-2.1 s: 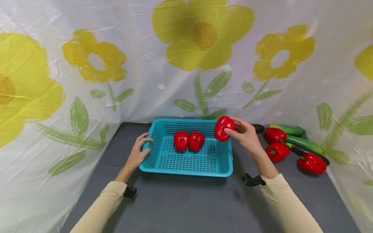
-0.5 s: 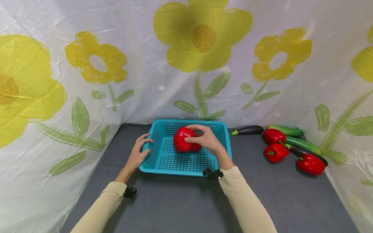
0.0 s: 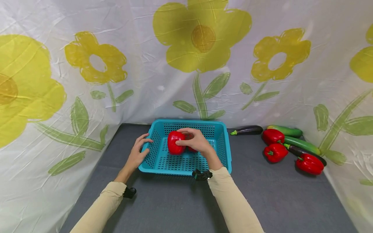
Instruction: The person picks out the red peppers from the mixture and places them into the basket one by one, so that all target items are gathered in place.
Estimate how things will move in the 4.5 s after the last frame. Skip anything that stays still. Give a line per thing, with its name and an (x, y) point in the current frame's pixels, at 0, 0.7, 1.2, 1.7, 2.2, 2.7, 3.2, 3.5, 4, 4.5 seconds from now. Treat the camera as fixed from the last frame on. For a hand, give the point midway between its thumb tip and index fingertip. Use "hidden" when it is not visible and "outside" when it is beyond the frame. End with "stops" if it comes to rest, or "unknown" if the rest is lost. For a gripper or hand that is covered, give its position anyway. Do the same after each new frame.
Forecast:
red bell pepper: (176, 143) (167, 148) (163, 153) (160, 157) (160, 158) (161, 160) stops
right hand: (171, 136) (163, 142) (158, 147) (155, 150) (155, 151) (155, 151) (157, 145) (161, 142) (170, 137) (182, 135)

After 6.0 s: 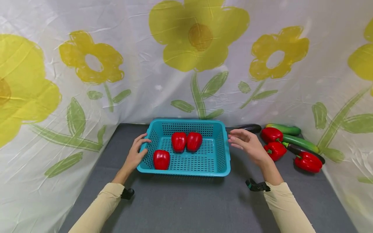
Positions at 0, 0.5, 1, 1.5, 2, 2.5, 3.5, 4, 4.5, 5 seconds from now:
red bell pepper: (276, 151) (276, 151) (276, 151) (276, 151) (276, 151) (276, 151) (274, 151) (273, 150) (271, 148) (267, 147)
right hand: (224, 136) (238, 139) (253, 144) (265, 144) (271, 144) (269, 145) (267, 145) (266, 144) (265, 143) (261, 141)

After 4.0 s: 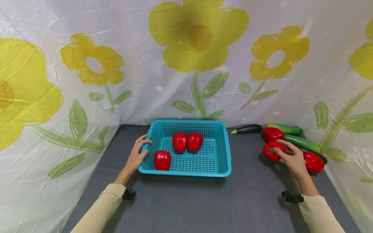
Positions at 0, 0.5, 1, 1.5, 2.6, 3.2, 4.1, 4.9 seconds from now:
red bell pepper: (274, 150) (271, 148) (267, 147) (261, 145) (251, 141) (244, 139) (230, 142) (212, 146)
right hand: (267, 144) (266, 143) (262, 142) (256, 142) (247, 140) (242, 137) (226, 138) (208, 140)

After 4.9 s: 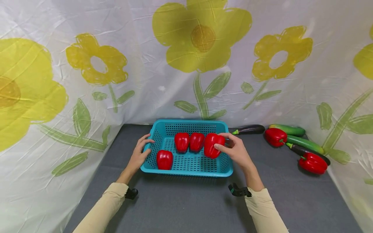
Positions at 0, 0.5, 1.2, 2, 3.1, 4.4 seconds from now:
red bell pepper: (214, 145) (204, 146) (192, 148) (184, 151) (181, 158) (183, 160)
right hand: (210, 140) (200, 140) (186, 141) (178, 143) (174, 149) (176, 147)

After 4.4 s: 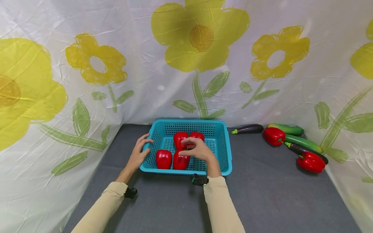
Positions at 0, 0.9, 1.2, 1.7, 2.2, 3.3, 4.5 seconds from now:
right hand: (176, 147) (187, 143) (190, 141) (200, 138) (215, 139) (254, 149) (302, 156)

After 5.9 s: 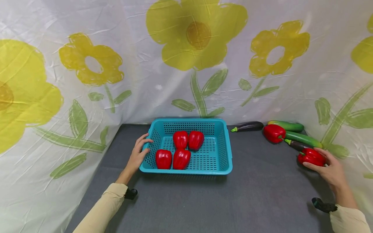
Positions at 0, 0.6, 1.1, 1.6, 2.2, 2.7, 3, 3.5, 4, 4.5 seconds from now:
red bell pepper: (311, 159) (310, 159) (304, 159) (294, 157) (282, 157) (272, 155) (268, 155) (259, 151) (251, 146) (244, 140)
right hand: (299, 153) (299, 154) (295, 155) (288, 152) (277, 150) (266, 152) (262, 150) (254, 147) (248, 143) (241, 137)

